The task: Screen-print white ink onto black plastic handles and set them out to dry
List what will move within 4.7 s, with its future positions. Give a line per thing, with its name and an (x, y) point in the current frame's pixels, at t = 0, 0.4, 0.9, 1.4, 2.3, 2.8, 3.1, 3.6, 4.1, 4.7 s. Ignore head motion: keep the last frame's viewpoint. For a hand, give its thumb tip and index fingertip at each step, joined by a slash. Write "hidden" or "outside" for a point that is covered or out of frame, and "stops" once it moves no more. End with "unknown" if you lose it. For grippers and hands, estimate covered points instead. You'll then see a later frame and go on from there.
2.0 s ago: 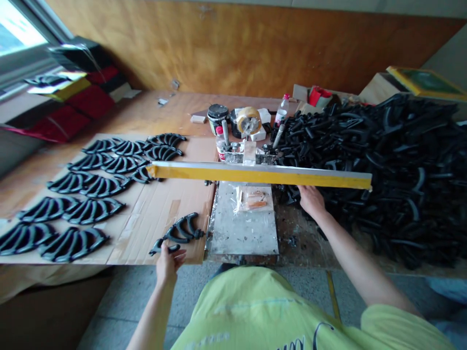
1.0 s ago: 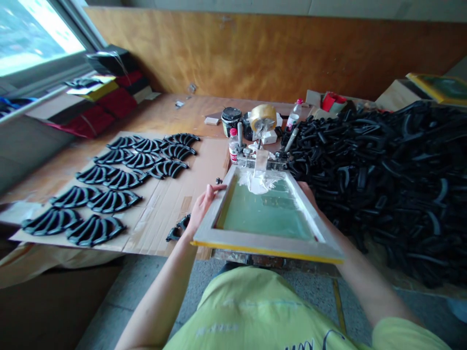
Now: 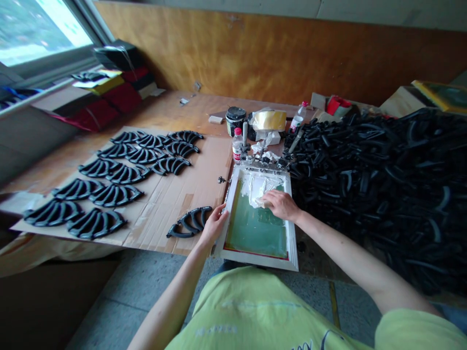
screen printing frame: (258, 216) (265, 207) (291, 169) (291, 169) (291, 169) (291, 169) (291, 169) (291, 169) (264, 204) (258, 218)
small ink squeegee: (263, 199) (266, 156) (266, 156) (266, 156) (266, 156) (266, 156) (266, 156) (266, 156) (266, 156) (264, 197)
bunch of black plastic handles: (195, 220) (195, 220) (195, 220) (179, 224) (176, 206) (160, 184) stops
black plastic handle: hidden hidden (251, 202) (173, 248) hidden hidden hidden hidden hidden hidden
left hand: (229, 211)/(228, 206) (215, 182)/(228, 184) (238, 203)/(245, 208) (172, 243)/(183, 251) (196, 219)/(189, 212) (172, 190)/(161, 186) (193, 199)/(184, 193) (219, 191)/(216, 186) (216, 182)/(226, 186) (229, 211)/(226, 203)
right hand: (264, 201)/(259, 199) (291, 164)/(290, 157) (257, 208)/(255, 207) (197, 226)/(202, 223) (195, 224)/(195, 218) (241, 208)/(239, 206) (319, 203)/(318, 196) (286, 201)/(281, 196) (293, 190)/(288, 188) (268, 198)/(263, 200)

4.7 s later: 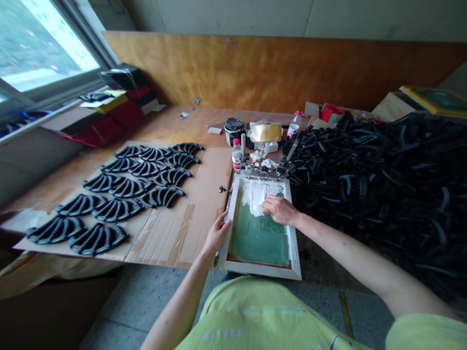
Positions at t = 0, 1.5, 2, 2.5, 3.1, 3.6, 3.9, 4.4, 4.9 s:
screen printing frame: (260, 227) (274, 182) (274, 182) (268, 218) (261, 224) (261, 226) (268, 217) (276, 184) (276, 184)
small ink squeegee: (265, 205) (269, 165) (269, 165) (269, 165) (262, 202) (265, 204) (269, 166) stops
black plastic handle: hidden (210, 227) (202, 233) stops
black plastic handle: hidden hidden (272, 207) hidden hidden hidden hidden (250, 215) (226, 225)
left hand: (231, 220)/(228, 213) (212, 224)/(215, 236) (211, 205)/(213, 212) (220, 194)/(230, 196) (233, 220)/(229, 213) (232, 219)/(229, 212) (215, 190)/(229, 193) (245, 214)/(251, 219) unknown
right hand: (269, 206)/(264, 208) (302, 209)/(291, 204) (268, 207)/(265, 207) (292, 192)/(287, 195) (265, 202)/(263, 203) (262, 207)/(259, 204) (289, 170)/(287, 164) (256, 223)/(254, 221) (301, 204)/(300, 200)

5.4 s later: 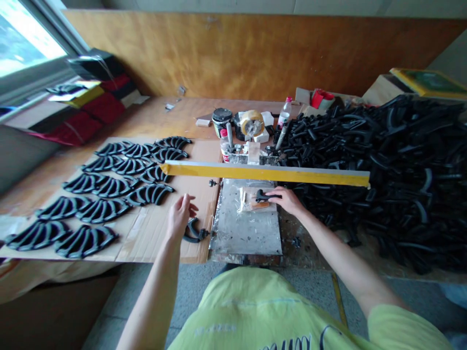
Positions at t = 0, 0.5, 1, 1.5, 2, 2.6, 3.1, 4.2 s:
screen printing frame: (261, 173) (254, 209) (251, 215) (251, 216) (264, 172) (254, 174) (254, 174) (252, 215)
small ink squeegee: (253, 153) (253, 153) (248, 192) (250, 194) (253, 155) stops
black plastic handle: (266, 196) hidden hidden hidden (252, 199) (179, 235) (178, 242) (165, 245)
left hand: (188, 196)/(194, 201) (204, 190)/(216, 190) (221, 213)/(219, 206) (221, 212)/(219, 205) (199, 169)/(210, 165) (187, 237)/(195, 241) (177, 241)/(178, 251) (207, 199)/(216, 200)

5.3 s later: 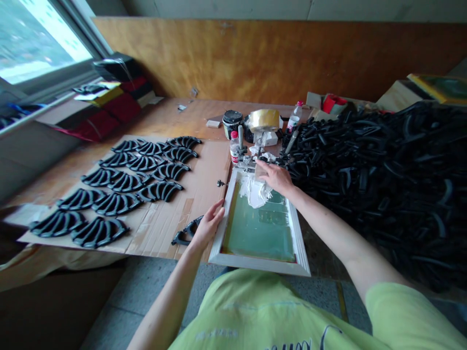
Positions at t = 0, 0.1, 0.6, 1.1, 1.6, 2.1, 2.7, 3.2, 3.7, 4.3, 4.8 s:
screen printing frame: (260, 220) (262, 217) (281, 176) (281, 176) (281, 176) (266, 211) (258, 219) (259, 220) (285, 170) (247, 164) (247, 164)
small ink squeegee: (260, 172) (265, 159) (265, 159) (265, 159) (265, 159) (265, 159) (258, 202) (261, 194) (263, 155) stops
black plastic handle: hidden hidden (258, 200) (174, 252) (187, 240) (172, 241) (172, 241) (172, 241) (172, 241) (172, 241) (172, 253)
black plastic handle: hidden hidden hidden hidden (263, 201) hidden hidden hidden (260, 203) (204, 229) (197, 219)
left hand: (225, 208)/(225, 202) (218, 197)/(225, 196) (244, 202)/(250, 206) (179, 247)/(188, 252) (191, 218)/(190, 228) (211, 190)/(224, 191) (228, 217)/(227, 210) (227, 215)/(226, 210) (211, 168)/(222, 165) (211, 223)/(222, 228) (168, 253)/(177, 259)
right hand: (264, 176)/(260, 165) (277, 165)/(275, 156) (260, 210)/(260, 207) (311, 212)/(313, 212) (266, 204)/(265, 201) (297, 180)/(292, 176) (266, 201)/(261, 202) (262, 197)/(256, 193) unknown

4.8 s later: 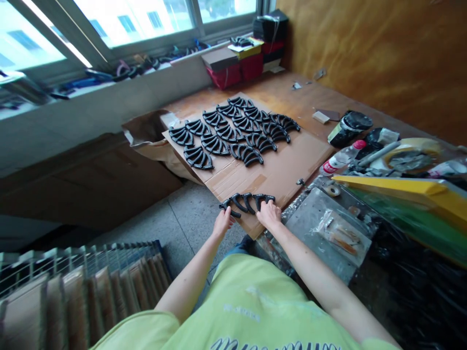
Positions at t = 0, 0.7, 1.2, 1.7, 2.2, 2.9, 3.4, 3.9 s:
screen printing frame: (412, 204) (412, 204) (412, 204) (412, 204) (412, 204) (412, 204) (412, 204) (373, 260)
black plastic handle: (259, 201) (260, 192) (255, 192) (249, 187) (237, 170) stops
black plastic handle: (249, 203) (250, 195) (248, 191) (243, 183) (232, 166) stops
black plastic handle: (239, 203) (237, 202) (239, 190) (237, 179) (226, 164) stops
black plastic handle: (230, 208) (231, 207) (231, 189) (229, 179) (220, 163) stops
black plastic handle: (269, 200) (268, 189) (262, 193) (254, 189) (246, 175) stops
left hand: (229, 206)/(230, 215) (231, 206)/(231, 216) (237, 194)/(234, 193) (249, 198)/(245, 189) (241, 186)/(236, 174) (289, 209)/(287, 200) (335, 190)/(328, 183) (332, 198)/(328, 202)
right hand: (260, 211)/(263, 207) (256, 205)/(262, 200) (252, 203)/(256, 195) (253, 199)/(256, 192) (352, 241)/(345, 232) (409, 285)/(408, 275) (348, 240)/(357, 234) unknown

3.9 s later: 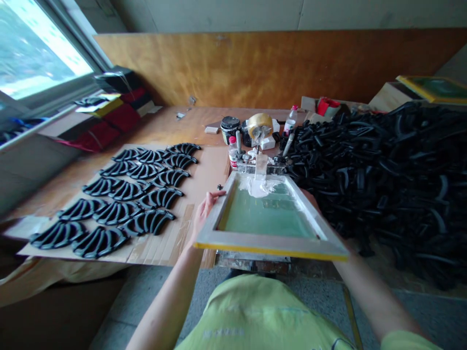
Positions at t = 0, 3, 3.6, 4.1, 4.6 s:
screen printing frame: (264, 212) (264, 214) (260, 221) (260, 222) (280, 172)
small ink squeegee: (261, 165) (261, 165) (260, 207) (259, 192) (259, 157)
left hand: (212, 194)/(225, 195) (214, 198)/(225, 198) (230, 221)/(227, 213) (229, 220)/(226, 213) (213, 173)/(221, 170)

